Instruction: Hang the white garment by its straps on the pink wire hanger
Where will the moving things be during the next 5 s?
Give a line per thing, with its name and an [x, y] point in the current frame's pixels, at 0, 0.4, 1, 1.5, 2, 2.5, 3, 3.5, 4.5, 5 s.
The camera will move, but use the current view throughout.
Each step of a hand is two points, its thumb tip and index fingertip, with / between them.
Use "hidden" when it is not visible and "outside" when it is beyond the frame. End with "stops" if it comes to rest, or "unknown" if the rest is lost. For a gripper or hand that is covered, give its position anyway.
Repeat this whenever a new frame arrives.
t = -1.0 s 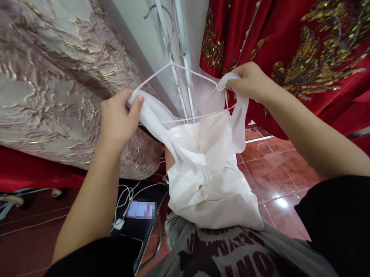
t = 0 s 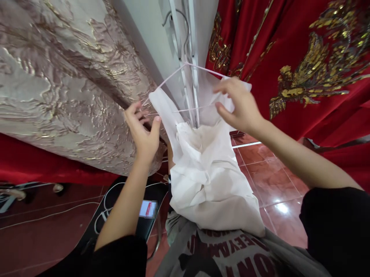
left hand: [160, 118]/[143, 106] [184, 135]/[176, 130] [173, 135]/[169, 133] [181, 136]/[173, 132] [185, 134]/[180, 127] [135, 105]/[136, 111] [134, 133]/[129, 126] [159, 123]/[165, 130] [161, 124]/[165, 130] [166, 122]/[170, 127]
right hand: [214, 107]/[211, 96] [200, 122]/[193, 122] [202, 130]/[191, 128] [202, 130]/[192, 130] [203, 129]/[193, 129] [205, 126]/[195, 126] [206, 126]/[196, 125] [242, 118]/[244, 111] [255, 68]/[258, 76] [246, 115]/[246, 114]

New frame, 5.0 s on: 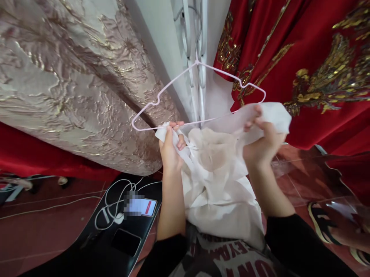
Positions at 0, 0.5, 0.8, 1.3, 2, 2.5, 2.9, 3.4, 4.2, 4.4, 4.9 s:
pink wire hanger: [198, 94] [207, 95] [204, 94] [196, 90] [194, 93] [193, 93] [192, 91] [199, 90] [194, 93] stops
left hand: [171, 122]/[174, 128] [161, 134]/[156, 131] [146, 117]/[148, 115] [163, 104]/[152, 116] [156, 106]/[142, 115] [156, 104]/[143, 115] [161, 102]/[148, 116] [182, 112]/[177, 101] [167, 124]/[167, 127] [165, 119]/[166, 129] [169, 122]/[171, 130]
right hand: [255, 119]/[255, 118] [216, 114]/[220, 108] [212, 117]/[214, 111] [221, 113]/[220, 119] [256, 88]/[262, 83] [230, 68]/[234, 81] [229, 71]/[225, 79] [199, 123]/[192, 120] [197, 130]/[187, 124] [221, 118]/[231, 96] [231, 113]/[251, 97]

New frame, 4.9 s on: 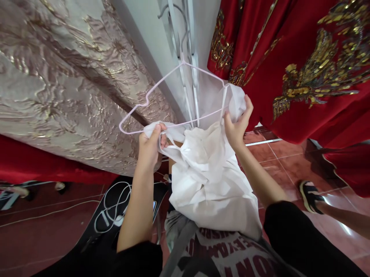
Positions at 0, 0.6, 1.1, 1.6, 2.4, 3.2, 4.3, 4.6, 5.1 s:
pink wire hanger: [186, 92] [183, 93] [185, 93] [193, 86] [195, 91] [187, 93] [188, 88] [188, 89] [190, 93]
left hand: [162, 122]/[164, 131] [160, 122]/[162, 130] [163, 121]/[163, 128] [165, 150]/[163, 147] [140, 112]/[116, 99] [144, 99]/[149, 97] [163, 111]/[155, 97] [159, 109]/[145, 93] [157, 115]/[145, 95]
right hand: [225, 111]/[244, 94] [224, 102]/[230, 93] [252, 101]/[260, 91] [200, 110]/[195, 103] [208, 113]/[214, 118] [253, 80]/[259, 67] unknown

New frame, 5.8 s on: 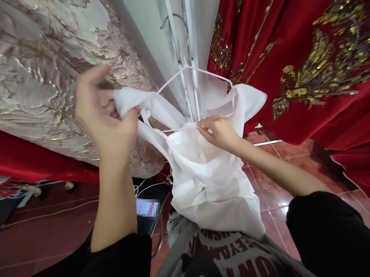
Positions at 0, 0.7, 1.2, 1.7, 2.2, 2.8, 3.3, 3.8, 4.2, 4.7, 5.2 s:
pink wire hanger: [190, 95] [190, 96] [190, 96] [181, 98] [182, 99] [182, 100] [191, 95] [196, 97] [193, 96] [189, 95] [187, 94]
left hand: [139, 114]/[114, 73] [165, 119]/[152, 103] [118, 119]/[107, 112] [174, 127]/[179, 131] [179, 129]/[182, 135] [179, 128]/[180, 134] [191, 129]/[189, 130] [130, 131]/[105, 119] [161, 106]/[156, 91] [152, 104]/[156, 100] [151, 104]/[155, 96]
right hand: [198, 127]/[199, 131] [198, 127]/[199, 131] [199, 126]/[199, 130] [201, 128]/[200, 111] [232, 107]/[236, 101] [270, 80]/[267, 88] [213, 116]/[209, 105] [213, 118]/[214, 109] [208, 122]/[209, 109] [253, 94]/[253, 96] [247, 82]/[255, 85]

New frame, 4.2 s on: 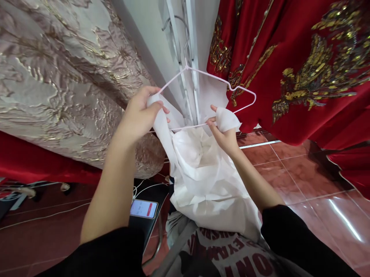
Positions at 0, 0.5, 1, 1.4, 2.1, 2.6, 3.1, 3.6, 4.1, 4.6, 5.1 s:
left hand: [161, 107]/[156, 92] [152, 105]/[156, 101] [151, 105]/[155, 97] [159, 107]/[158, 98] [163, 130]/[153, 138] [163, 129]/[162, 132] [170, 121]/[166, 124] [155, 110]/[156, 109] [151, 129]/[154, 127] [161, 125]/[167, 134] [163, 126]/[169, 134]
right hand: [208, 123]/[208, 110] [252, 95]/[252, 98] [246, 84]/[253, 87] [230, 89]/[237, 82] [204, 126]/[197, 120] [206, 125]/[198, 120] [207, 125]/[199, 122] [207, 124]/[200, 122] [207, 127]/[197, 120] [225, 116]/[242, 106] [226, 109]/[231, 106]

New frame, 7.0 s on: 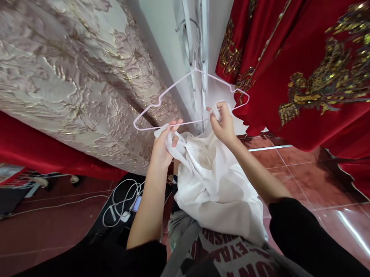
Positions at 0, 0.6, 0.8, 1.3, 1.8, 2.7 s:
white garment: [215, 181] [213, 175] [215, 176] [216, 171] [216, 170] [215, 173]
pink wire hanger: [195, 95] [203, 96] [204, 96] [199, 97] [197, 96] [201, 91]
left hand: [172, 124]/[174, 125] [148, 104]/[157, 108] [168, 98]/[163, 111] [162, 101]/[154, 116] [164, 102]/[157, 115] [179, 132]/[163, 126]
right hand: [210, 112]/[215, 111] [215, 122]/[215, 117] [213, 121]/[215, 118] [264, 100]/[270, 97] [260, 83]/[261, 79] [204, 122]/[198, 117]

